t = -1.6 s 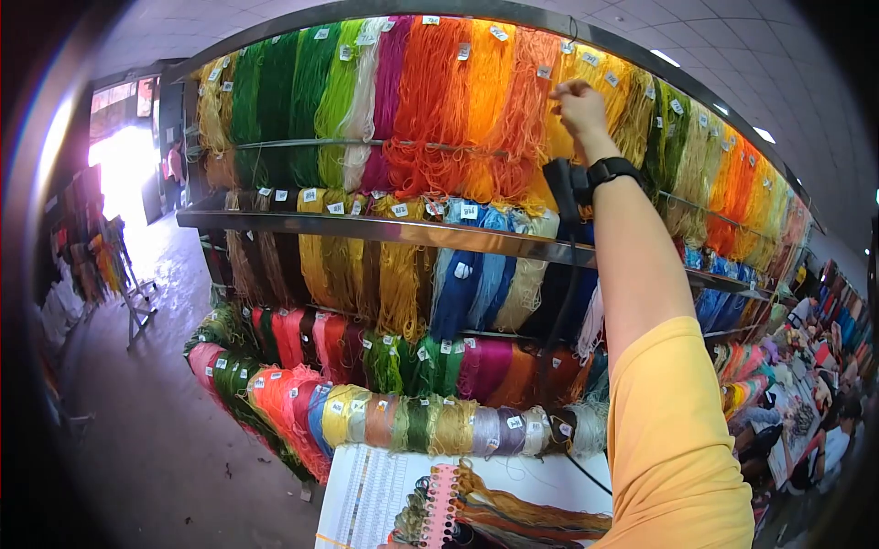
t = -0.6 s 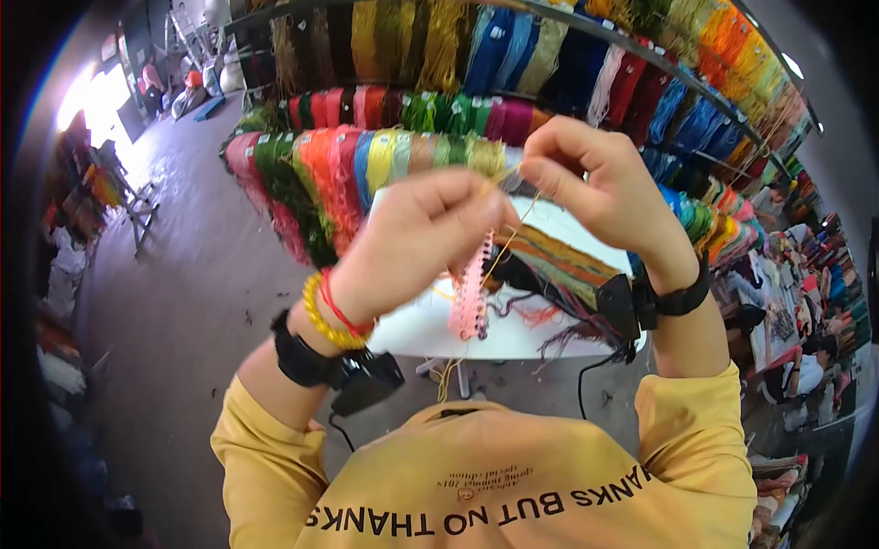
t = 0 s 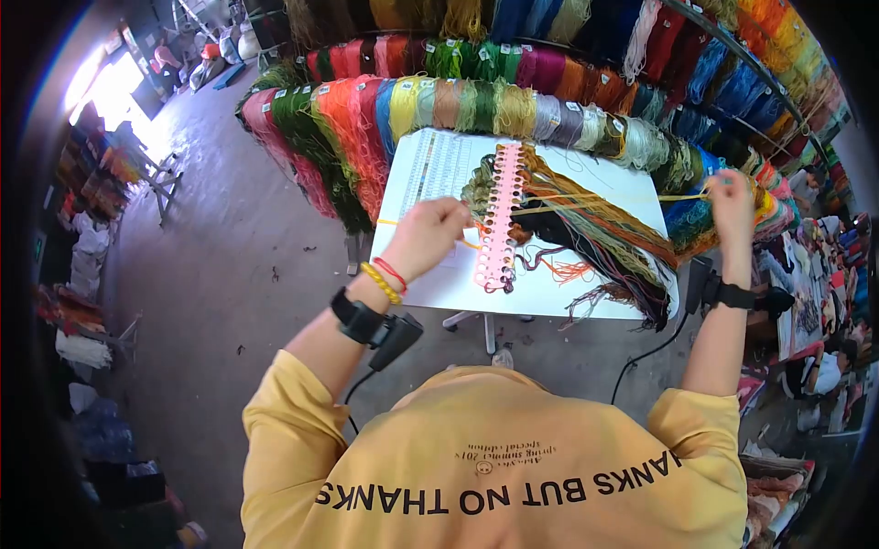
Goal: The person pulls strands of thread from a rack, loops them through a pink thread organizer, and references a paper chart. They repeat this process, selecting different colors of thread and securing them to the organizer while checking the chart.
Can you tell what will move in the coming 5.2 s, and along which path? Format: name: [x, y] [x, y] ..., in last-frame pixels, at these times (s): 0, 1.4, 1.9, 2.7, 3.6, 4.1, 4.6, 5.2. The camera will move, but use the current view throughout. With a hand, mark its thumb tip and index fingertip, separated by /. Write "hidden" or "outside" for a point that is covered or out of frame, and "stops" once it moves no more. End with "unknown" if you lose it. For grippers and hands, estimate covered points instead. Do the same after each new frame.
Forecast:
yellow thread strand: [591, 205] [567, 245] stops
left hand: [464, 213]/[464, 227] [482, 257]/[487, 253] [489, 260]/[495, 257] [493, 262]/[498, 259] [493, 264]/[496, 254] [491, 262]/[493, 262] [497, 263]/[500, 263] [489, 259]/[493, 261]
right hand: [716, 179]/[718, 174] [509, 255]/[512, 253] [501, 259]/[511, 259] [498, 260]/[500, 262] [508, 262]/[509, 263] [508, 265]/[511, 266] [510, 262]/[513, 265] [514, 267]/[519, 266]

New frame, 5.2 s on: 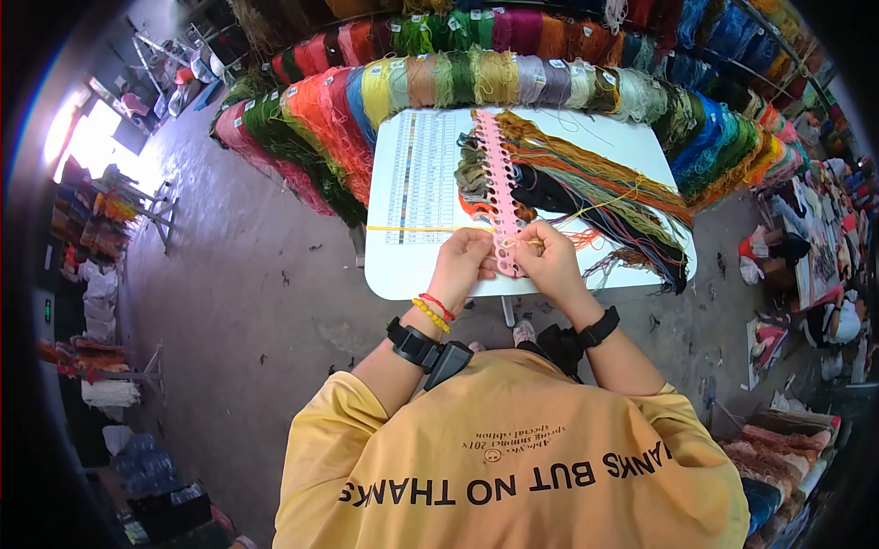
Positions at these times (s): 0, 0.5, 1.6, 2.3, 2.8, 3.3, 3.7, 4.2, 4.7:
yellow thread strand: [577, 217] [576, 215] [358, 237] [410, 254] [405, 255] [405, 252] stops
left hand: [487, 240]/[493, 241] [493, 247]/[498, 248] [250, 236]/[255, 235] [492, 261]/[490, 262] [488, 263]/[485, 254] [487, 264]/[482, 245] [486, 263]/[485, 253] [490, 259]/[488, 261] [488, 257]/[486, 262]
right hand: [515, 245]/[520, 243] [503, 253]/[509, 249] [493, 263]/[503, 224] [495, 263]/[506, 227] [497, 274]/[500, 237] [495, 273]/[498, 236] stops

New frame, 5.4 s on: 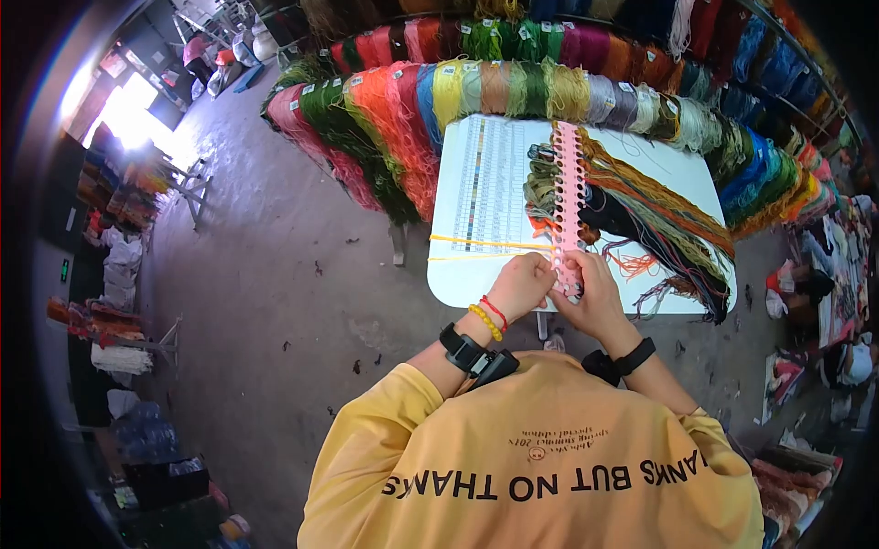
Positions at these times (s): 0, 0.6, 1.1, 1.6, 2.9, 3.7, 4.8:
pink thread organizer: [569, 206] [568, 206] [568, 202] hidden [572, 205] [578, 190] [612, 206]
left hand: [557, 271]/[551, 278] [556, 273]/[551, 279] [558, 271]/[552, 278] [559, 272]/[553, 278] [560, 273]/[553, 279] [571, 259]/[568, 268] [610, 270]/[605, 273]

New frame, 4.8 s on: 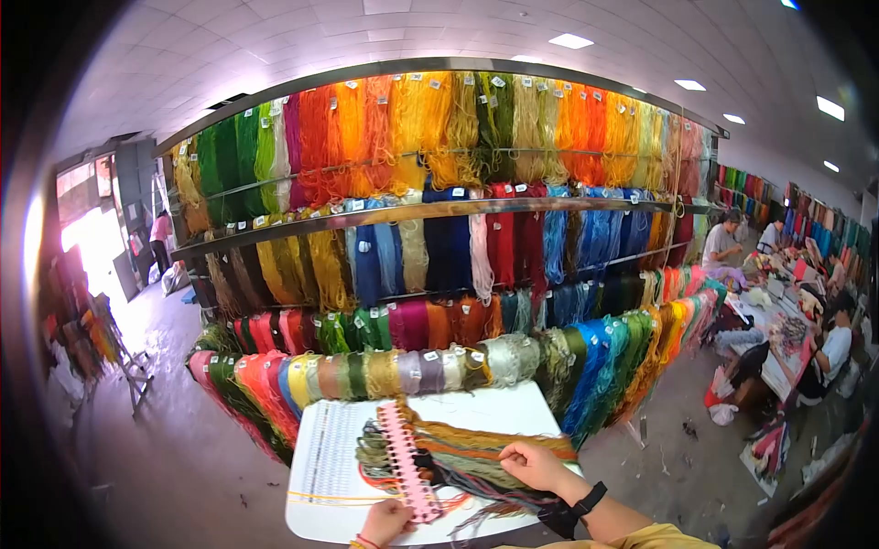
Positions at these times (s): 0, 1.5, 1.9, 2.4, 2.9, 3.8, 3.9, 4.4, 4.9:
pink thread organizer: [407, 464] [467, 440] [475, 414] [496, 382] [488, 387] [515, 342] stops
left hand: [412, 510]/[411, 512] [473, 512]/[460, 517] [473, 485]/[460, 488] [469, 442]/[457, 442] [467, 441]/[457, 438] [490, 395]/[488, 393] [492, 398]/[490, 395] [499, 399]/[494, 396] [506, 396]/[499, 392]
right hand: [505, 463]/[506, 457] [487, 112]/[486, 109] [484, 111]/[484, 111] [487, 105]/[486, 103] [484, 103]/[486, 101] [483, 109]/[482, 109] stops

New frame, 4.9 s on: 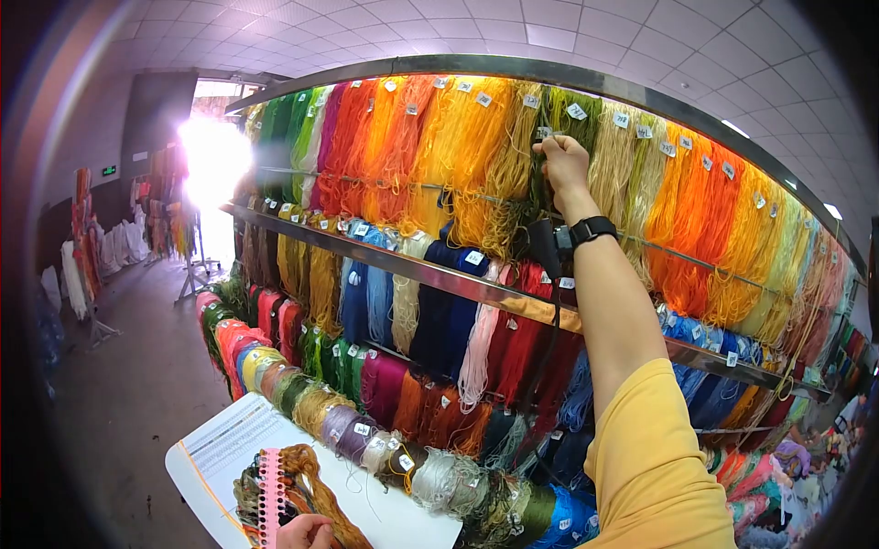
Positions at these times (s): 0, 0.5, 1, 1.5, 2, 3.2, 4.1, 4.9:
pink thread organizer: [271, 502] [271, 502] [254, 520] [270, 519] stops
olive green thread strand: [541, 172] [530, 169] [532, 219] [324, 460] hidden hidden hidden outside
left hand: [328, 530]/[330, 521] [325, 543]/[328, 535] outside unknown
right hand: [545, 139]/[540, 146] [534, 147]/[530, 148] [454, 225]/[452, 226] outside unknown

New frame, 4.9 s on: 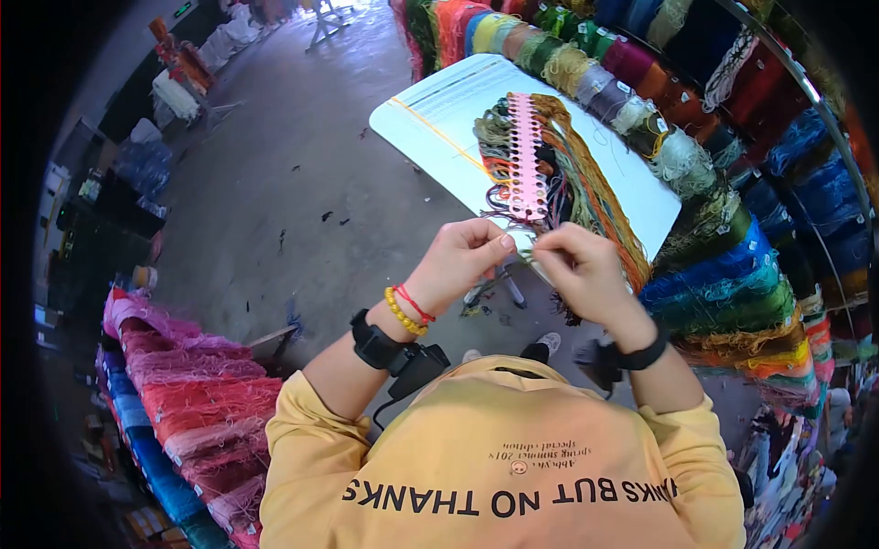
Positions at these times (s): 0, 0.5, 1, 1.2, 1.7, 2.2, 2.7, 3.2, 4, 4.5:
pink thread organizer: [525, 158] [525, 155] [526, 148] [527, 148] [526, 148] [522, 154] [530, 141] [520, 149] [541, 154] [526, 153]
olive green thread strand: [523, 242] [561, 199] [527, 196] [528, 195] [518, 195] [501, 198] [516, 194] [504, 203] [410, 232] [516, 198]
left hand: [508, 237]/[505, 248] [512, 200]/[519, 204] [514, 199]/[521, 196] [514, 198]/[522, 196] [513, 197]/[519, 200] [478, 187]/[486, 192] [510, 186]/[526, 189] [493, 187]/[507, 195] [276, 252]/[275, 254] [518, 210]/[519, 193]
right hand: [550, 249]/[551, 242] [588, 182]/[586, 184] [529, 192]/[534, 193] [529, 191]/[534, 191] [527, 194]/[529, 190] [540, 213]/[541, 211] [529, 207]/[531, 208] [531, 186]/[538, 202] [558, 188]/[565, 197] [553, 191]/[556, 202]

